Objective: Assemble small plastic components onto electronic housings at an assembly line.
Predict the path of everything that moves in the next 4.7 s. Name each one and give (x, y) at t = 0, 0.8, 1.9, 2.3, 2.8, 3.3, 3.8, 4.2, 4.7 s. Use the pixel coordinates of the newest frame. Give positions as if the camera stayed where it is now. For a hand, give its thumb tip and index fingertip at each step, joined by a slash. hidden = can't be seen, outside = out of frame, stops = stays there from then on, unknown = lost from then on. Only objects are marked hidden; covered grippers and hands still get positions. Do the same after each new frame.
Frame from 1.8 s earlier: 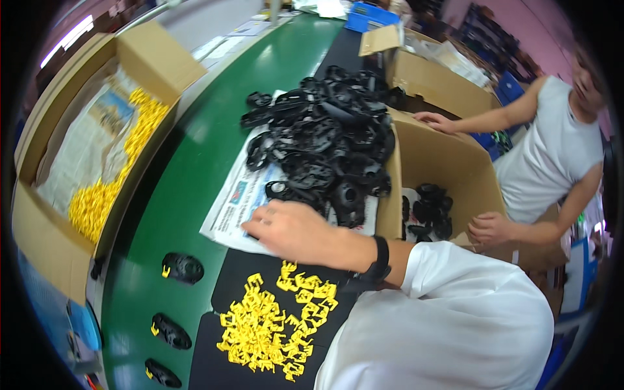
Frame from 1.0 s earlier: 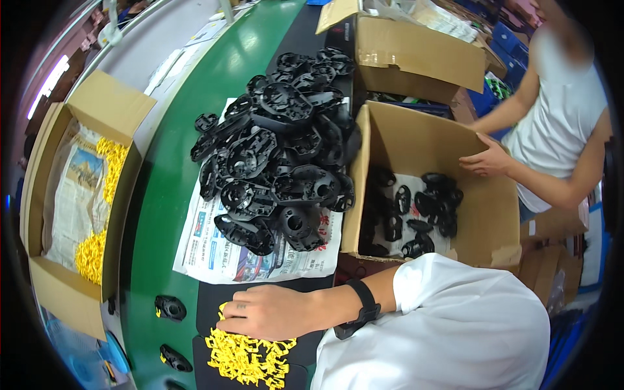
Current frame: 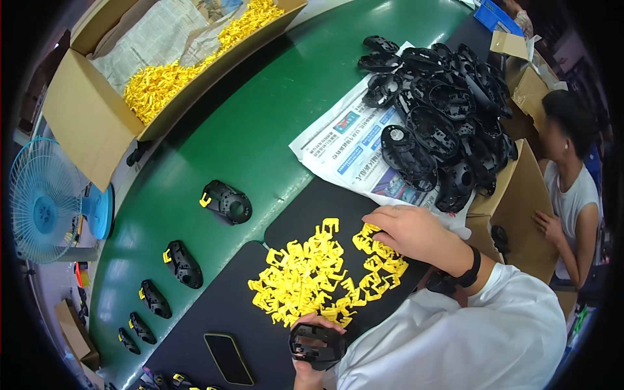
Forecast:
black plastic housing: (317, 346) (310, 319) (304, 319) (298, 321) (297, 318) (295, 321) (290, 321) (283, 331) (257, 313)
yellow plastic clip: (371, 230) (312, 317) (305, 320) (300, 321) (299, 318) (299, 321) (292, 316) (294, 355) (246, 326)
left hand: (299, 364)/(312, 317) (318, 346)/(287, 289) (311, 340)/(265, 288) (308, 343)/(259, 291) (306, 341)/(253, 286) (304, 345)/(255, 290) (300, 338)/(247, 288) (296, 379)/(225, 317) (214, 326)/(226, 270)
right hand: (380, 233)/(372, 221) (308, 334)/(303, 318) (324, 323)/(295, 324) (318, 328)/(291, 325) (318, 324)/(288, 326) (313, 326)/(289, 327) (313, 330)/(280, 334) (305, 351)/(284, 336) (290, 331)/(250, 333)

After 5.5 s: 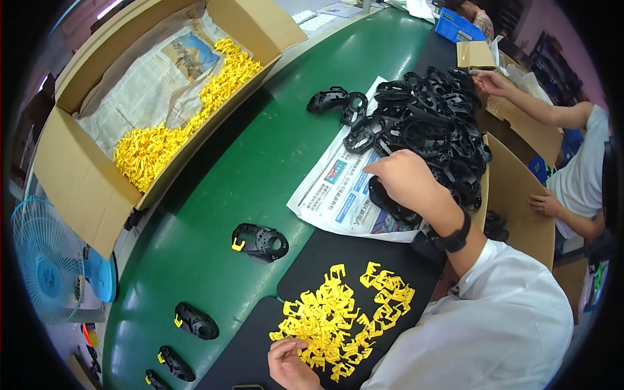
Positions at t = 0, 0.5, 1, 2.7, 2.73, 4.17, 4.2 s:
black plastic housing: (392, 199) (300, 358) (310, 349) (304, 346) (304, 346) (243, 255) (243, 255)
black plastic housing: (328, 99) (328, 99) (328, 99) (328, 99) (328, 99) (283, 160) (284, 163)
yellow plastic clip: hidden hidden (341, 274) (298, 345) (298, 345) (222, 268) (222, 268)
left hand: (281, 363)/(284, 341) (267, 373)/(268, 334) (295, 368)/(279, 335) (333, 350)/(283, 332) (331, 350)/(279, 333) (278, 361)/(276, 350) (278, 362)/(277, 351)
right hand: (389, 184)/(375, 173) (360, 324)/(345, 323) (347, 270)/(345, 262) (341, 355)/(311, 360) (341, 354)/(311, 360) (301, 161)/(283, 140) (298, 165)/(279, 145)

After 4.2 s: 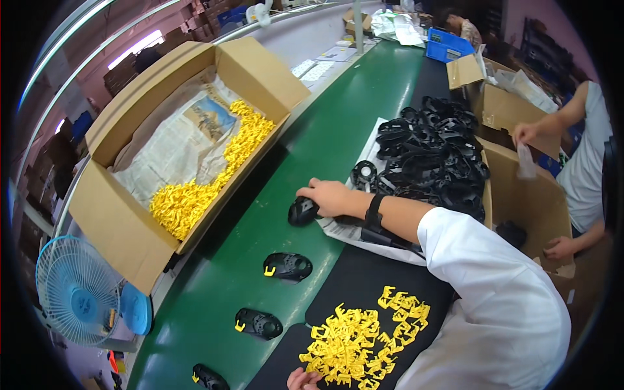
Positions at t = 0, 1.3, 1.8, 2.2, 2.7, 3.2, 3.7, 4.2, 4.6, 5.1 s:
black plastic housing: (303, 210) (329, 380) (330, 371) (340, 364) (349, 362) (352, 363) (347, 361) (338, 359) (336, 352) (297, 284)
yellow plastic clip: hidden (378, 291) (368, 321) (340, 372) (351, 369) (350, 366) (349, 364) (349, 360) (349, 360) (289, 288)
left hand: (305, 382)/(305, 373) outside/(301, 367) (290, 381)/(318, 342) (309, 354)/(341, 330) (319, 349)/(352, 332) (326, 350)/(360, 338) (323, 347)/(353, 334) (306, 355)/(339, 333) (309, 348)/(346, 328) (285, 371)/(324, 349)
right hand: (317, 210)/(298, 194) (398, 293)/(381, 287) (380, 329)/(368, 325) (385, 368)/(369, 376) (393, 366)/(378, 371) (392, 362)/(377, 369) (391, 363)/(376, 371) (387, 364)/(368, 369) (378, 355)/(361, 364) (307, 297)/(287, 278)

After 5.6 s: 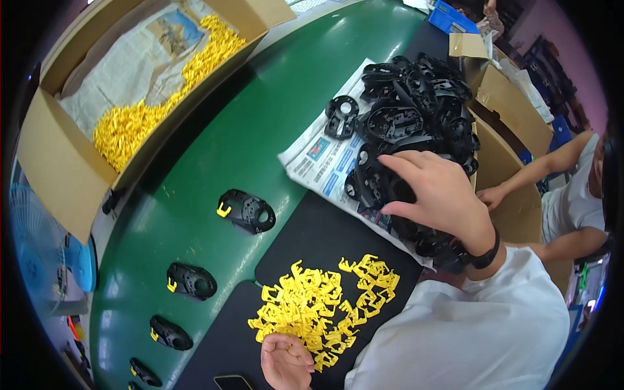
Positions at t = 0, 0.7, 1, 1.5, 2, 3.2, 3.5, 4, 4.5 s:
black plastic housing: (400, 190) (361, 352) (331, 353) (321, 339) (307, 347) (297, 336) (295, 334) (283, 336) (259, 337)
yellow plastic clip: hidden hidden (341, 258) (314, 321) (301, 317) (296, 336) (293, 334) (285, 340) (246, 351)
left hand: (258, 347)/(279, 336) (323, 354)/(367, 318) (289, 373)/(319, 316) (324, 360)/(301, 311) (296, 361)/(291, 313) (330, 348)/(275, 317) (327, 342)/(273, 315) (326, 341)/(263, 331) (224, 316)/(213, 299)
right hand: (394, 205)/(390, 161) (361, 311)/(342, 309) (353, 263)/(342, 250) (334, 325)/(314, 316) (326, 323)/(316, 314) (336, 343)/(317, 347) (335, 342)/(312, 347) (332, 342)/(306, 343) (277, 339)/(240, 332)

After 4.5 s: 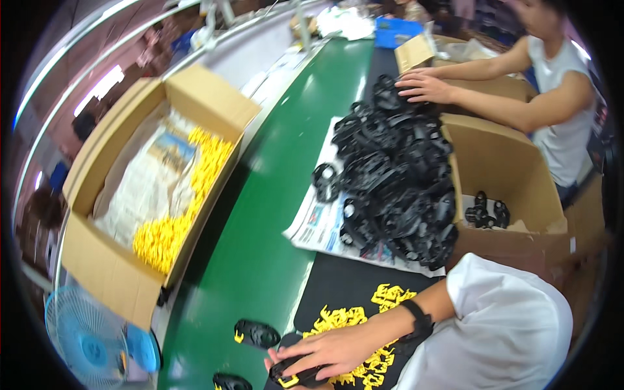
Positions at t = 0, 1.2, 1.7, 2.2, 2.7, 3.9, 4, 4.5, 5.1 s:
black plastic housing: (298, 369) (232, 326) stops
black plastic housing: hidden hidden hidden (431, 241) (431, 243) hidden hidden (412, 345) (355, 373)
yellow plastic clip: (288, 381) (217, 326) stops
yellow plastic clip: hidden hidden hidden (387, 307) (457, 230) hidden hidden (465, 307) (363, 355)
left hand: (274, 370)/(263, 359) (277, 365)/(271, 358) (273, 380)/(265, 374) (353, 345)/(341, 337) (436, 275)/(429, 260) (419, 263)/(411, 251) (429, 265)/(415, 249) (388, 358)/(379, 311) outside/(329, 348)
right hand: (322, 376)/(284, 372) (364, 319)/(353, 285) (346, 320)/(340, 314) (404, 315)/(394, 310) (456, 246)/(446, 232) (476, 237)/(469, 236) (479, 243)/(473, 243) (452, 322)/(440, 312) (379, 355)/(364, 347)

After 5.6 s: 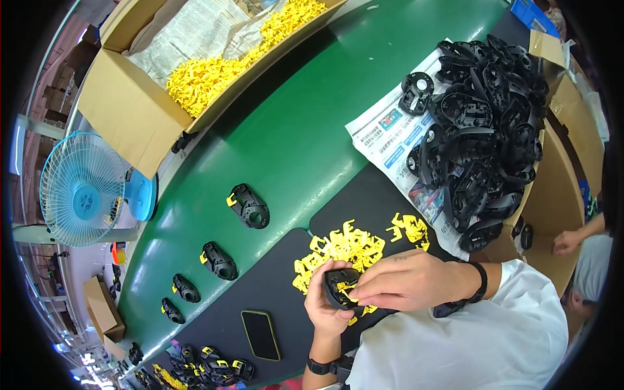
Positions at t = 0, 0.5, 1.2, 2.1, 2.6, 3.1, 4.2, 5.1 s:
black plastic housing: (342, 288) (342, 294) (329, 288) (275, 189) (269, 193) stops
black plastic housing: (482, 235) (482, 235) (482, 235) (476, 238) (424, 258) (359, 298) (356, 275) (348, 286)
yellow plastic clip: (349, 292) (352, 297) (340, 290) (254, 180) (251, 185) stops
yellow plastic clip: hidden hidden hidden hidden hidden (393, 235) (365, 286) (362, 293)
left hand: (356, 313)/(328, 260) (364, 322)/(318, 268) (357, 315)/(299, 258) (250, 171)/(267, 163) (333, 280)/(348, 254) (338, 302)/(351, 267) (371, 297)/(339, 252) (374, 301)/(335, 261)
right hand: (367, 303)/(357, 294) (374, 309)/(359, 303) (366, 311)/(342, 309) (482, 243)/(479, 225) (435, 262)/(434, 245) (406, 236)/(390, 227) (382, 297)/(372, 288) (378, 302)/(364, 293)

